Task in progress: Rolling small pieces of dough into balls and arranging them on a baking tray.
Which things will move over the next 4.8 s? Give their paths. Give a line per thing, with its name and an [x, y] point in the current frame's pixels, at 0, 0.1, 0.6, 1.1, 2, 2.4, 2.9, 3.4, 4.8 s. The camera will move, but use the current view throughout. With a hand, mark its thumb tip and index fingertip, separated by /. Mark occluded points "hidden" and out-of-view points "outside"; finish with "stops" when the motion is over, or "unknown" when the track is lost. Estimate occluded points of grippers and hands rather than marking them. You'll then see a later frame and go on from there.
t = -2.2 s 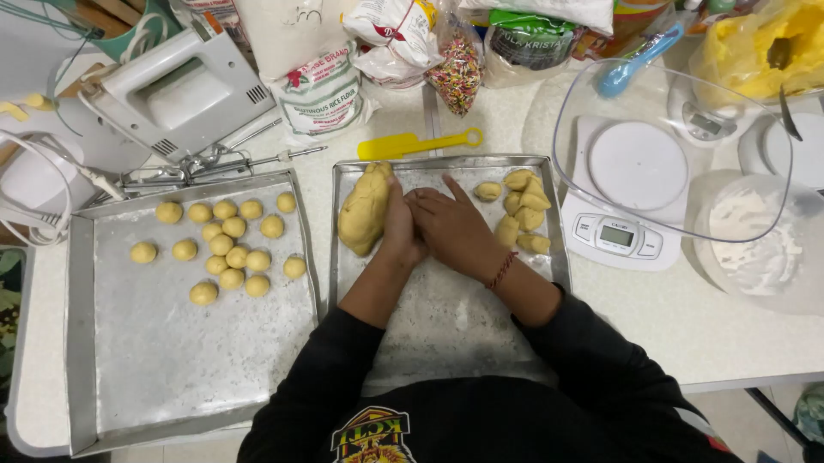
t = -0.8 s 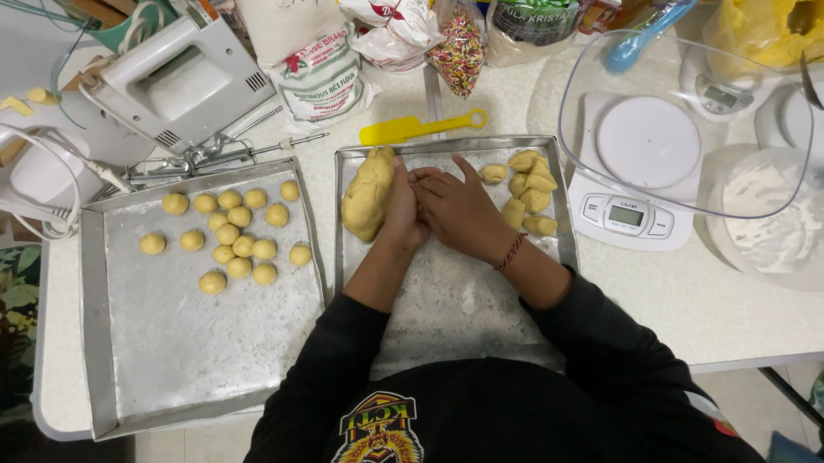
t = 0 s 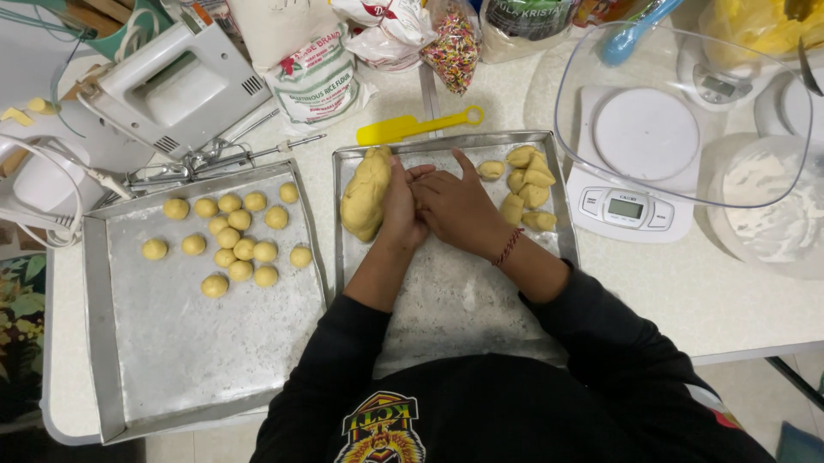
small yellow dough ball: hidden hidden [420, 205] [420, 194] [419, 185] [418, 193] [417, 202] [417, 188] hidden
right hand: [418, 207]/[414, 191] [418, 205]/[415, 191] [419, 217]/[409, 186] [424, 204]/[415, 182] [414, 193]/[413, 170] [417, 204]/[412, 187] [418, 206]/[411, 186] [413, 200]/[409, 173] [421, 203]/[417, 188]

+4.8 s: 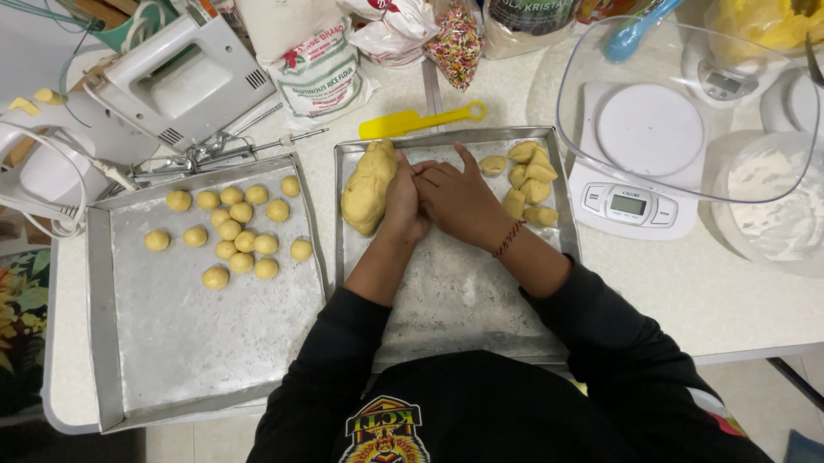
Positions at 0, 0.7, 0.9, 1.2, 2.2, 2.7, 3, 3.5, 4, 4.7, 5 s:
left hand: [397, 152]/[438, 162] [408, 146]/[437, 165] [401, 145]/[433, 159] [386, 150]/[450, 141] [381, 157]/[427, 134] [396, 164]/[464, 153] [365, 157]/[431, 138] [372, 158]/[438, 138] [374, 157]/[448, 144] [354, 153]/[421, 130] [398, 158]/[462, 149]
right hand: [421, 198]/[417, 183] [418, 200]/[420, 178] [422, 187]/[418, 162] [461, 146]/[442, 113] [406, 195]/[382, 154] [411, 194]/[395, 149] [413, 180]/[401, 140] [416, 174]/[403, 138] [395, 195]/[383, 150] [392, 212]/[378, 158] [423, 179]/[411, 128]

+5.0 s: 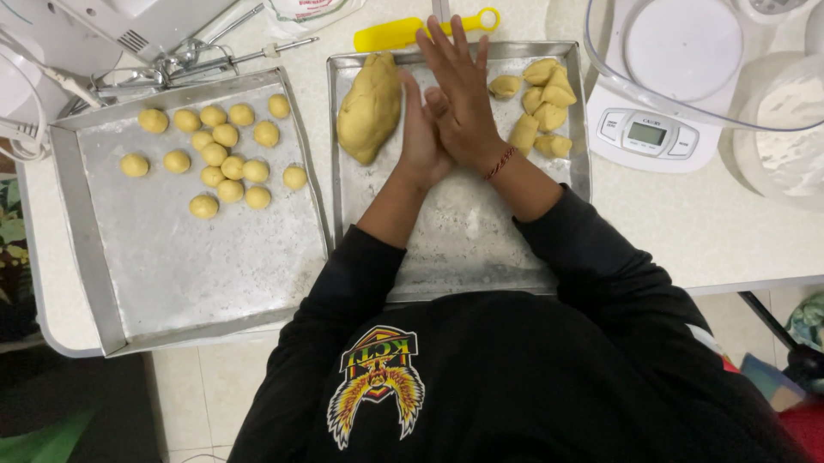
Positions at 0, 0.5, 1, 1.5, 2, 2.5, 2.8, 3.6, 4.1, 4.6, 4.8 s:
left hand: [403, 72]/[475, 64] [358, 70]/[435, 48] [398, 136]/[385, 76] [373, 70]/[440, 63] [378, 68]/[443, 55] [373, 60]/[436, 45] [384, 60]/[441, 48] [378, 55]/[438, 44] [391, 60]/[438, 56] [371, 59]/[441, 48] [372, 58]/[439, 41]
right hand: [432, 96]/[419, 34] [410, 116]/[394, 55] [411, 119]/[392, 53] [434, 87]/[416, 70] [418, 113]/[400, 98] [420, 106]/[411, 100] [426, 90]/[409, 83] [426, 109]/[413, 83] [421, 129]/[397, 102] [432, 121]/[399, 81] [446, 85]/[422, 62]

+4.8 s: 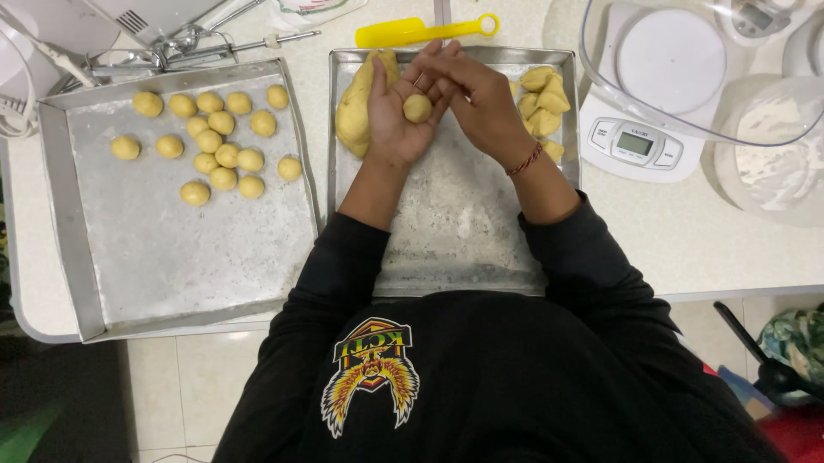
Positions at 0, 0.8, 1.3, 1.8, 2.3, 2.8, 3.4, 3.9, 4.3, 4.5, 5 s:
small yellow dough ball: [417, 108] [418, 104] [440, 118] [464, 133] [444, 126] [431, 119] [417, 110] [421, 94] [416, 106] [455, 56] [447, 64]
left hand: [373, 55]/[439, 42] [375, 53]/[442, 44] [416, 74]/[466, 53] [449, 81]/[483, 62] [415, 64]/[472, 53] [409, 63]/[448, 82] [379, 56]/[427, 75] [385, 52]/[425, 72] [385, 55]/[432, 77] [396, 52]/[443, 66] [403, 50]/[455, 65]
right hand: [445, 84]/[423, 60] [426, 85]/[413, 65] [444, 80]/[432, 26] [499, 65]/outside [448, 73]/[449, 18] [432, 74]/[429, 17] [417, 121]/[401, 93] [427, 102]/[413, 80] [421, 117]/[402, 96] [454, 58]/[447, 41] [447, 78]/[444, 46]

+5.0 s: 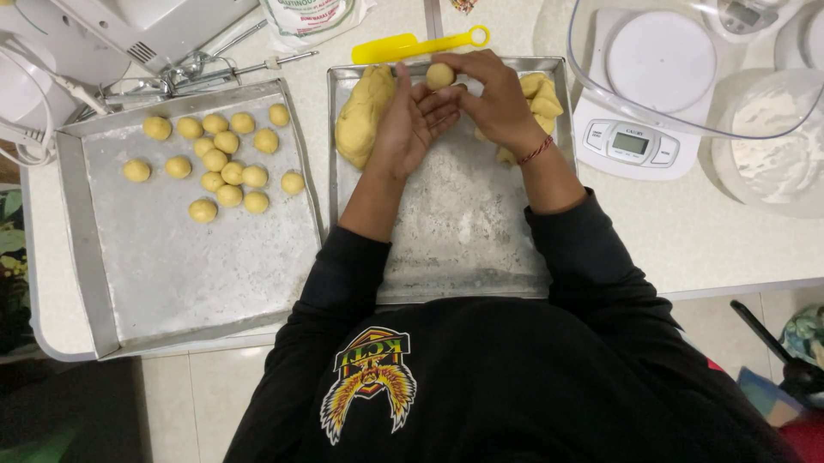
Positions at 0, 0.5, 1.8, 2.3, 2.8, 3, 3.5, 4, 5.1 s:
left hand: [397, 66]/[448, 78] [420, 74]/[428, 69] [425, 77]/[425, 75] [420, 71]/[433, 61] [432, 80]/[436, 66] [433, 80]/[437, 67] [423, 74]/[429, 69] [426, 75]/[440, 79] [436, 81]/[440, 73]
right hand: [440, 90]/[435, 61] [441, 86]/[443, 60] [456, 73]/[465, 75] [462, 107]/[474, 120] [436, 89]/[446, 77] [446, 82]/[449, 85] [444, 73]/[453, 73] [450, 70]/[452, 76] [461, 53]/[479, 105]

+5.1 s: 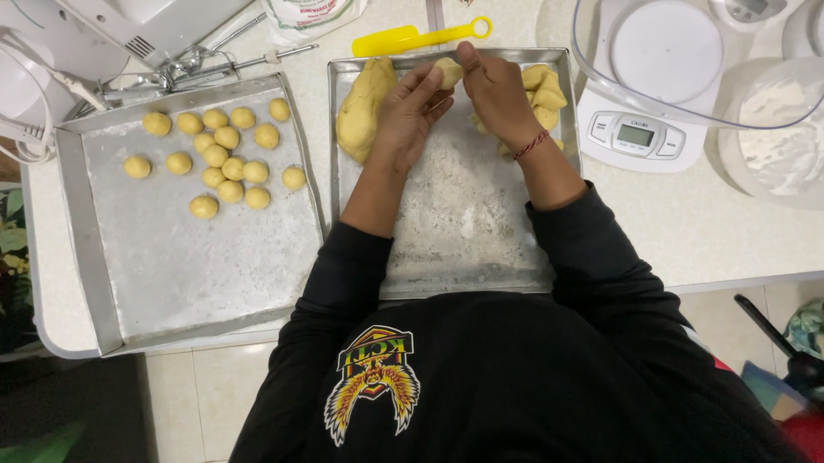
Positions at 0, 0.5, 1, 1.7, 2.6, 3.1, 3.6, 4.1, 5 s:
small yellow dough ball: [447, 73] [449, 75] [452, 86] [436, 84] [425, 92] [417, 101] [411, 109] [421, 108] [412, 115]
left hand: [437, 74]/[441, 66] [437, 73]/[442, 64] [443, 76]/[452, 76] [422, 67]/[440, 67] [412, 64]/[430, 67] [400, 74]/[418, 82] [381, 60]/[414, 89] [392, 59]/[437, 85] [381, 59]/[435, 79]
right hand: [463, 44]/[481, 98] [463, 58]/[459, 81] [445, 61]/[470, 88] [441, 78]/[426, 60] [428, 85]/[422, 74] [411, 100]/[399, 85] [419, 109]/[402, 95] [431, 111]/[410, 93] [427, 115]/[411, 98]

